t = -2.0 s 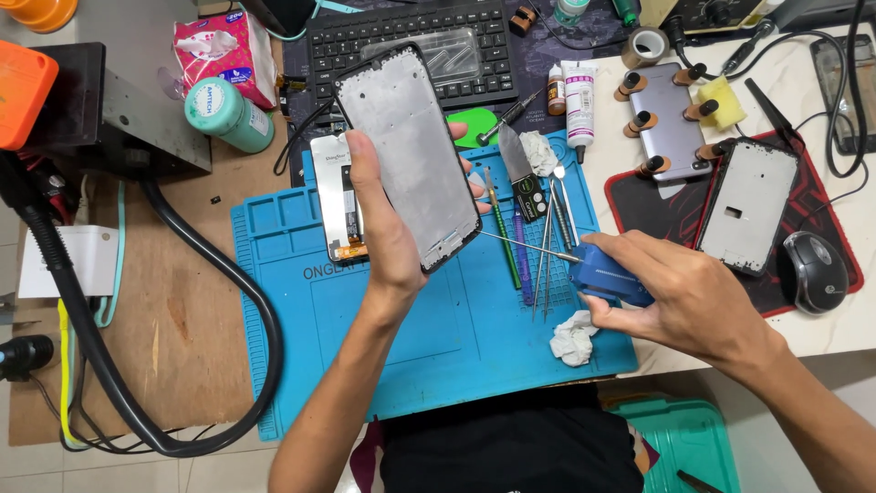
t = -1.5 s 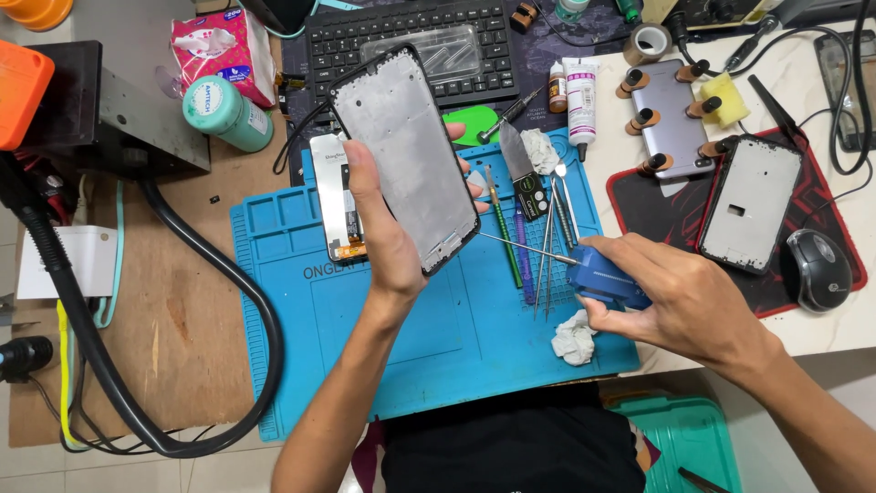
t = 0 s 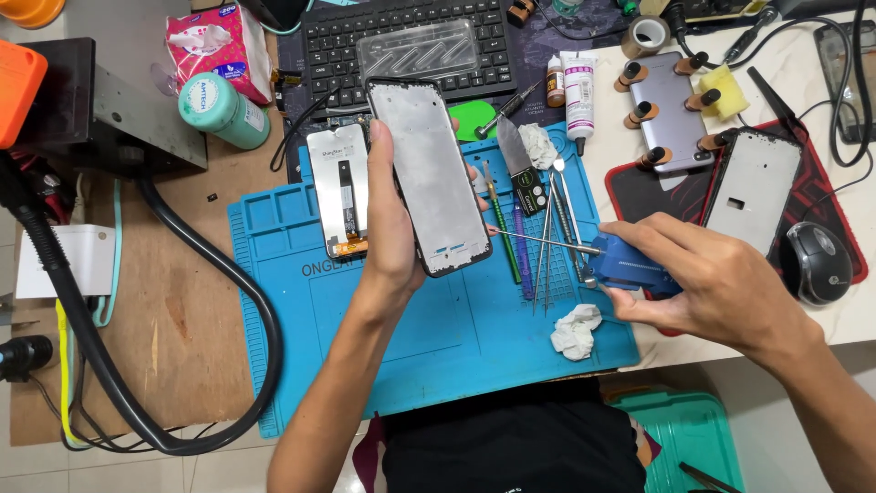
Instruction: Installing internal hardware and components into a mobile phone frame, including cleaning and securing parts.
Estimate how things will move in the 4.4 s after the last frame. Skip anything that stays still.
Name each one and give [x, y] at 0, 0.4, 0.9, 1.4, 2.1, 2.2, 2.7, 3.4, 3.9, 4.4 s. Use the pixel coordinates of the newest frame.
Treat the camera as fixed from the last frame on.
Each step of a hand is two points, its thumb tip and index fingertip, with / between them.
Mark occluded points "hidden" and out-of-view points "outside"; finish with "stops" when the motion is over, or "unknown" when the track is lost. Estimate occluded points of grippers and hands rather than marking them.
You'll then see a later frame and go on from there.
black phone frame with silver plate: [430, 175] [440, 176] [439, 177] [443, 179] [445, 179] [444, 179] [440, 180] [443, 179] [449, 171] [451, 173]
left hand: [375, 126]/[463, 126] [396, 124]/[475, 132] [396, 128]/[473, 132] [400, 128]/[478, 132] [404, 129]/[479, 128] [403, 127]/[483, 129] [393, 129]/[479, 130] [401, 138]/[481, 133] [419, 136]/[476, 125] [418, 136]/[487, 142]
right hand: [609, 306]/[608, 231] [609, 305]/[605, 235] [608, 309]/[604, 239] [606, 305]/[603, 237] [606, 311]/[604, 241] [607, 308]/[604, 238] [609, 314]/[602, 241] [610, 313]/[603, 242] [608, 311]/[603, 241] [611, 311]/[602, 251]

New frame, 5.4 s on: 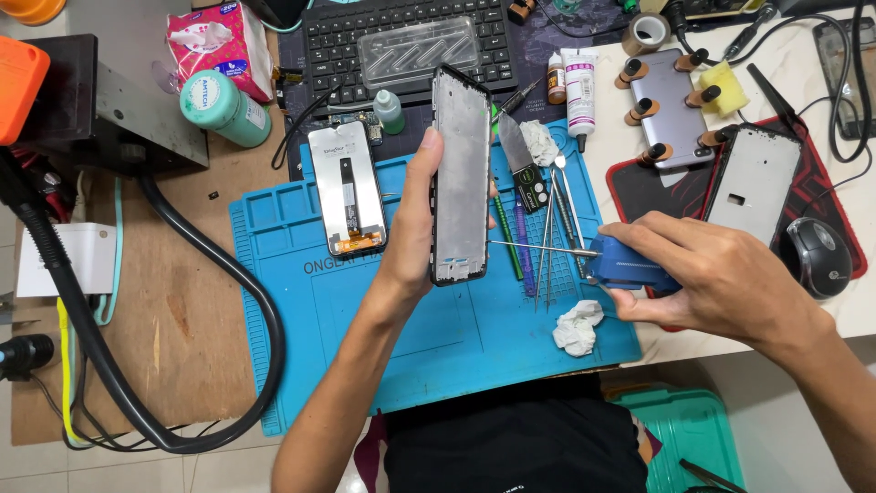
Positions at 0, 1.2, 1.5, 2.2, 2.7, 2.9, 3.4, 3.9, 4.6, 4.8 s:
left hand: [434, 138]/[495, 151] [438, 144]/[496, 178] [436, 145]/[498, 164] [453, 152]/[501, 198] [451, 150]/[500, 194] [449, 145]/[511, 159] [441, 145]/[509, 153] [444, 145]/[507, 157] [432, 141]/[508, 149] [429, 139]/[507, 147]

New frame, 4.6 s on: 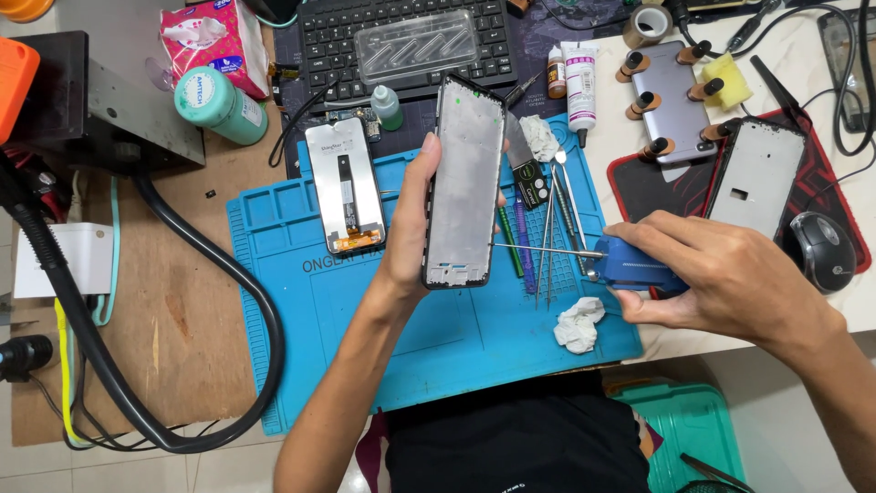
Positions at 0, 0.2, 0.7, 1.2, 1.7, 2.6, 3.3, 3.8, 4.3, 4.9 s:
black phone frame with silver plate: [464, 181] [463, 181] [459, 176] [472, 183] [478, 189] [476, 186] [527, 227] [549, 246] [588, 264] [663, 219]
blue rotary glue remover tool: [639, 266] [640, 268] [638, 272] [635, 271] [634, 271] [634, 272] [594, 271] [610, 273] [650, 276] [737, 241]
left hand: [430, 139]/[507, 147] [426, 137]/[506, 144] [422, 138]/[496, 148] [451, 153]/[500, 204] [472, 162]/[480, 194] [465, 157]/[500, 140] [524, 206]/[535, 186] [504, 205]/[499, 205] [509, 251]/[495, 258] [381, 190]/[372, 203]
right hand: [616, 311]/[617, 235] [616, 308]/[614, 237] [618, 312]/[614, 243] [615, 311]/[617, 243] [612, 309]/[614, 242] [612, 309]/[614, 241] [578, 264]/[543, 241] [578, 274]/[552, 258] [624, 296]/[597, 267] [721, 232]/[667, 223]

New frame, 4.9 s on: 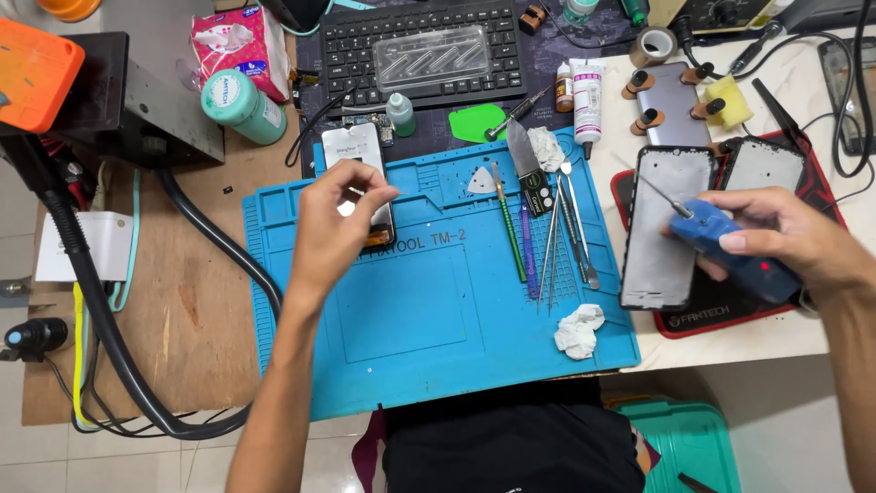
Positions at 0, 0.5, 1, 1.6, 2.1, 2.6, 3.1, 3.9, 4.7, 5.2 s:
black phone frame with silver plate: [664, 227] [585, 228] [536, 217] [474, 193] [479, 196] [481, 198] [481, 199] [477, 198] [438, 207] [446, 202]
blue rotary glue remover tool: [735, 251] [647, 254] [607, 243] [636, 239] [641, 232] [637, 232] [630, 244] [627, 250] [595, 286] [637, 214]
left hand: [393, 188]/[385, 199] [467, 177]/[456, 188] [505, 189]/[575, 244] [455, 180]/[500, 185] [466, 187]/[491, 171] [468, 190]/[475, 159] [470, 188]/[496, 164] [463, 188]/[451, 162] [415, 204]/[464, 196] [413, 195]/[474, 179]
right hand: [720, 241]/[668, 232] [636, 249]/[587, 234] [606, 241]/[563, 213] [603, 265]/[611, 204] [611, 264]/[622, 197] [609, 262]/[618, 195] [604, 264]/[610, 211] [600, 269]/[610, 219] [565, 315]/[586, 255] [605, 228]/[638, 185]

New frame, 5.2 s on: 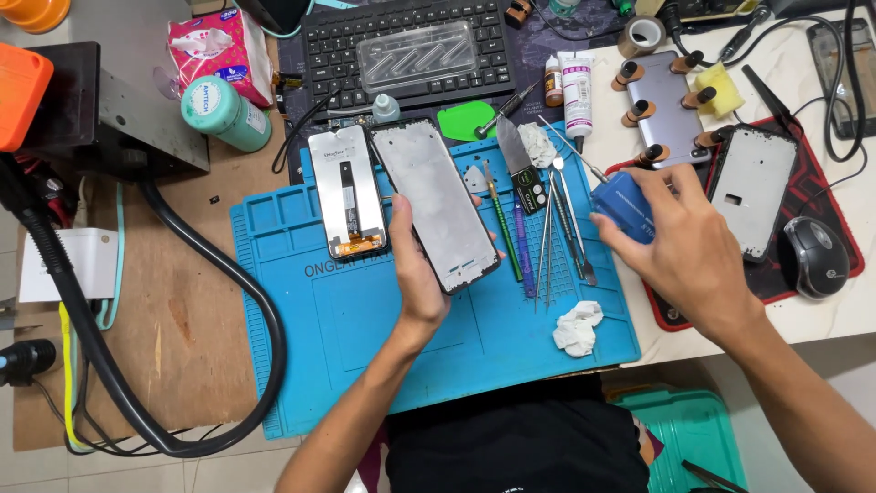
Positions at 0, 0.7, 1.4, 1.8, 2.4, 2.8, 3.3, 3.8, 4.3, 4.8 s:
black phone frame with silver plate: [435, 205] [440, 207] [429, 256] [428, 180] [413, 153] [421, 159] [422, 163] [425, 179] stops
blue rotary glue remover tool: [630, 210] [629, 204] [632, 205] [649, 215] stops
green-handled scraper knife: [506, 237] [506, 237] [506, 237] [506, 237] [506, 237] [491, 196] [546, 184] [533, 256] [535, 260] [543, 263]
left hand: [401, 200]/[463, 180] [405, 199]/[469, 186] [400, 255]/[449, 236] [391, 186]/[449, 143] [381, 156]/[438, 118] [386, 162]/[439, 122] [420, 159]/[446, 130] [448, 181]/[464, 154] [442, 196]/[453, 154] [434, 210]/[437, 175]
right hand: [597, 224]/[629, 180] [597, 208]/[638, 161] [597, 209]/[635, 152] [474, 324]/[453, 296] [495, 262]/[473, 244] [494, 242]/[490, 209] [549, 197]/[545, 176] [519, 265]/[512, 247] [525, 267]/[517, 255] [528, 266]/[519, 257]

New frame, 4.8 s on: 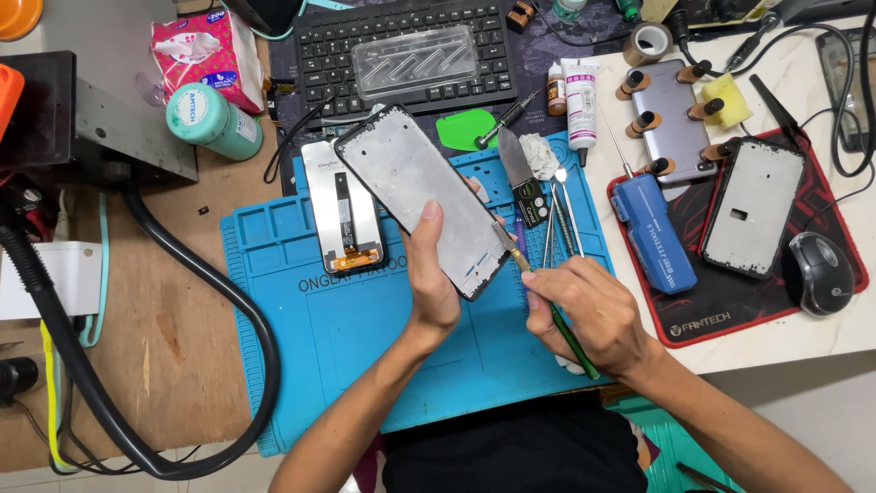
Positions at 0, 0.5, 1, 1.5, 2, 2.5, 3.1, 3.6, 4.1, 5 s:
black phone frame with silver plate: [426, 201] [442, 208] [444, 212] [433, 213] [434, 212] [439, 218] [443, 216] [441, 216] [436, 214] [433, 215]
green-handled scraper knife: [557, 316] [563, 314] [569, 310] [574, 324] [567, 329] [576, 331] [566, 319] [560, 317] [562, 321] [565, 340]
left hand: [433, 228]/[436, 190] [475, 231]/[468, 185] [483, 236]/[465, 176] [455, 241]/[431, 191] [459, 240]/[432, 190] [464, 244]/[443, 199] [468, 240]/[447, 189] [470, 233]/[446, 191] [460, 229]/[434, 189] [464, 230]/[437, 190]

